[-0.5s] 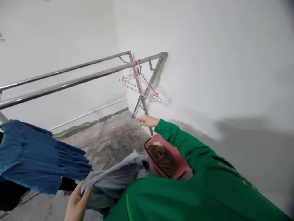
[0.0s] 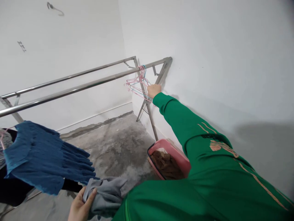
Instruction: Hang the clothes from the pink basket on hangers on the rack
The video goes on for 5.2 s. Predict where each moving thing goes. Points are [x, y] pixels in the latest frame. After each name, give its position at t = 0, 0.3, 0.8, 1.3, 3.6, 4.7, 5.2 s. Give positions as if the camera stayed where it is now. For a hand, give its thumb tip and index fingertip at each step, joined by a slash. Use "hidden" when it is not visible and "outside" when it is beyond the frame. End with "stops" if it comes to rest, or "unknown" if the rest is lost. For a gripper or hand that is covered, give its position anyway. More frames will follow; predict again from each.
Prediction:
light grey hooded top: [106, 195] [105, 196] [100, 176] [100, 163] [115, 161] [88, 187] [87, 188]
pink hanger: [139, 85] [137, 85] [142, 146] [115, 181] hidden [113, 152] [105, 165]
left hand: [99, 187]/[95, 190] [98, 186]/[94, 187] [87, 158]/[83, 158] [94, 147]/[95, 146] [104, 161]/[104, 161] [84, 177]/[84, 172] [70, 196]/[71, 191]
right hand: [149, 91]/[149, 91] [147, 87]/[148, 87] [145, 138]/[144, 138] [123, 168]/[123, 171] unknown

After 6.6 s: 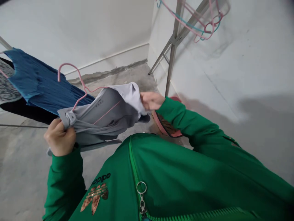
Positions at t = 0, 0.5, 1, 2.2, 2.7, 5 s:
light grey hooded top: [105, 114] [106, 114] [111, 119] [126, 111] [132, 111] [122, 134]
pink hanger: [94, 106] [97, 110] [99, 113] [120, 96] [132, 95] [120, 133]
left hand: [72, 122]/[73, 128] [73, 131]/[72, 128] [76, 136]/[75, 133] [100, 134]/[99, 137] [79, 120]/[83, 121] [125, 122]/[121, 128]
right hand: [138, 99]/[135, 98] [141, 103]/[141, 102] unknown

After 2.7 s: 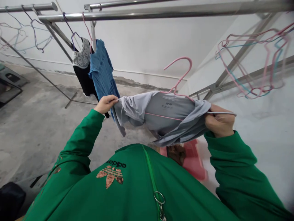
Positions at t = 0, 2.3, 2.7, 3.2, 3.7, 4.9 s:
light grey hooded top: [163, 117] [143, 130] [148, 127] [152, 112] [150, 108] [154, 113]
pink hanger: [171, 104] [141, 128] [146, 119] [148, 104] [149, 100] [151, 108]
left hand: [118, 101]/[118, 103] [150, 123]/[140, 127] [137, 119]/[136, 121] [139, 97]/[139, 100] [139, 97]/[139, 100] [140, 105]/[139, 106]
right hand: [205, 113]/[195, 112] [177, 129]/[169, 128] [178, 124]/[170, 124] [184, 103]/[184, 99] [169, 100]/[170, 104] [179, 98]/[179, 99]

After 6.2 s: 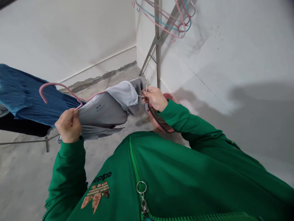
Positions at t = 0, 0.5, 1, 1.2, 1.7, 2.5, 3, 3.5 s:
light grey hooded top: [105, 112] [106, 111] [113, 110] [116, 109] [127, 101] [133, 99] [133, 92] [132, 79]
pink hanger: [88, 107] [92, 105] [93, 103] [101, 101] [114, 87] [124, 86] [127, 72] [130, 53]
left hand: [77, 112]/[80, 112] [78, 108]/[81, 108] [77, 104]/[81, 107] [83, 100]/[85, 103] [78, 110]/[77, 117] [67, 101]/[68, 98] [96, 103]/[74, 104] [101, 120]/[102, 121]

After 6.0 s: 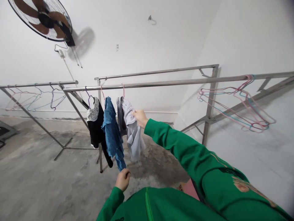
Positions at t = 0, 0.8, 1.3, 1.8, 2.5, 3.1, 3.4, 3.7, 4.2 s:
khaki shorts: [213, 210] [213, 210] [213, 210] [214, 198] [218, 171] [168, 141] [167, 159] [171, 159] [163, 168]
pale pink hanger: hidden hidden hidden hidden hidden [241, 100] [241, 100] [241, 100] [236, 95]
left hand: [128, 174]/[131, 175] [149, 189]/[150, 193] [176, 215]/[176, 220] [170, 220]/outside [246, 153]/[239, 151] [165, 121]/[163, 115] [170, 144]/[170, 130] [158, 137]/[160, 135] [172, 148]/[165, 152]

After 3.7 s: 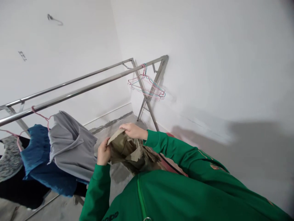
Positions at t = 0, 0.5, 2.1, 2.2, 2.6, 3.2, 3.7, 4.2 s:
khaki shorts: [131, 152] [128, 164] [121, 151] [124, 151] [135, 151] [132, 150] [135, 151] [144, 149]
pale pink hanger: [145, 86] [144, 84] [143, 145] [140, 147] [139, 142] [142, 129] [133, 138] [139, 138]
left hand: [109, 143]/[112, 139] [121, 147]/[121, 153] [112, 134]/[114, 136] [120, 136]/[122, 138] [127, 144]/[128, 138] [126, 137]/[126, 140] [120, 145]/[121, 147] [123, 147]/[124, 147]
right hand: [126, 131]/[119, 132] [147, 92]/[148, 89] [143, 140]/[143, 142] [139, 141]/[137, 139] [137, 136]/[135, 135] [138, 145]/[139, 138] [151, 136]/[148, 129] [164, 134]/[172, 117]

